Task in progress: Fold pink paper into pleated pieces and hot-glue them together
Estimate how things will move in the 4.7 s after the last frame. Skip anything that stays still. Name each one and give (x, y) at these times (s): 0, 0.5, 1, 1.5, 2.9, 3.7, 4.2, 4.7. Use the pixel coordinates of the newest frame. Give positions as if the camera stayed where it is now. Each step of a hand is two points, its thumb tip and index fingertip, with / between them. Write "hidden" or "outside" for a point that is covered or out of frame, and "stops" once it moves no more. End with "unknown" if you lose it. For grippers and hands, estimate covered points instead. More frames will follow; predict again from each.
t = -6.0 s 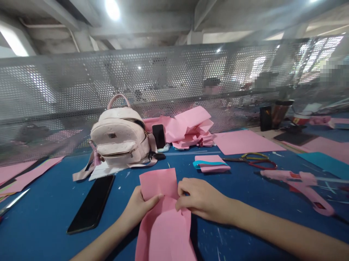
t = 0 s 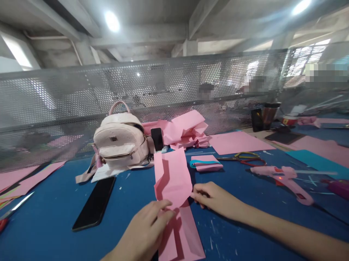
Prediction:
folded pink paper piece: (176, 202) (174, 201) (175, 197) (178, 200) (176, 195) (178, 198) (177, 195) (178, 194)
left hand: (161, 219)/(173, 212) (181, 245)/(179, 224) (176, 223)/(183, 214) (181, 224)/(186, 214) (184, 213)/(188, 206) (189, 226)/(192, 212) (190, 230)/(191, 215) (185, 224)/(187, 210)
right hand: (190, 195)/(196, 204) (193, 225)/(189, 221) (196, 207)/(197, 212) (192, 204)/(196, 206) (196, 210)/(189, 198) (200, 209)/(198, 213) (208, 223)/(194, 213) unknown

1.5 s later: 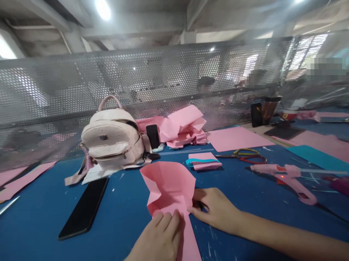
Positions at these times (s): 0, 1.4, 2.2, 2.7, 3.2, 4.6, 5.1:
pink hot glue gun: (284, 175) (284, 175) (284, 175) (284, 175) (284, 175) (204, 191) (202, 193)
left hand: (177, 231)/(182, 219) (180, 219)/(185, 209) (185, 235)/(189, 217) (186, 240)/(188, 220) (181, 233)/(184, 215) (168, 225)/(176, 215) (171, 228)/(176, 218)
right hand: (189, 208)/(194, 210) (193, 214)/(187, 200) (198, 213)/(196, 217) (206, 230)/(191, 218) unknown

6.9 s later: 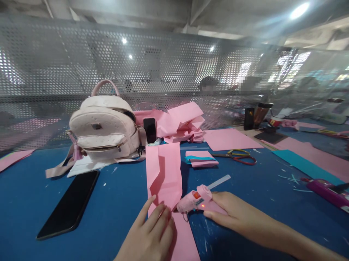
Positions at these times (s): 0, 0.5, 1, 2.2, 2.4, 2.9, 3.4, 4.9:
folded pink paper piece: (168, 198) (167, 198) (167, 198) (168, 192) (167, 188) stops
pink hot glue gun: (200, 200) (206, 198) (206, 196) (203, 186) (204, 185) (204, 185) (205, 185) (207, 189)
left hand: (172, 231)/(174, 220) (170, 230)/(173, 221) (170, 230)/(173, 221) (171, 223)/(175, 214) (171, 216)/(176, 206) (176, 217)/(178, 209) stops
right hand: (204, 211)/(201, 214) (209, 206)/(209, 211) (210, 204)/(208, 210) (207, 195)/(208, 196) (207, 194)/(210, 196) (208, 194)/(210, 195) (210, 191)/(212, 194) (206, 198)/(206, 200)

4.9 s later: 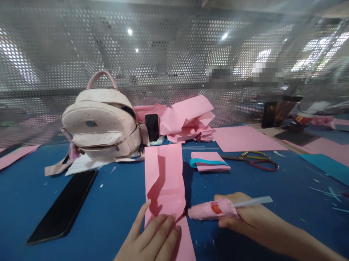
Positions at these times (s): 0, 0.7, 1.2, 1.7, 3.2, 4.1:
pink hot glue gun: (217, 210) (216, 205) (216, 207) hidden (216, 209) (210, 219)
right hand: (216, 218)/(215, 218) (213, 209)/(219, 223) (214, 214)/(204, 215) unknown

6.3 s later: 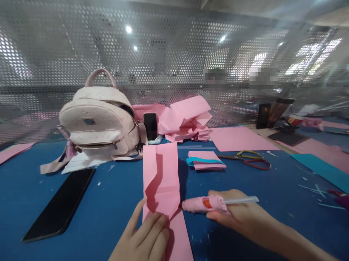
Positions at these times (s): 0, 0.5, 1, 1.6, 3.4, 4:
folded pink paper piece: (165, 199) (165, 198) (167, 203) (173, 208) (172, 204) (171, 211)
pink hot glue gun: (210, 208) (213, 201) (226, 176) hidden (277, 181) hidden
left hand: (168, 242)/(168, 231) (165, 238)/(169, 234) (169, 238)/(178, 220) (170, 235)/(185, 224) (181, 229)/(190, 218) (173, 241)/(184, 231)

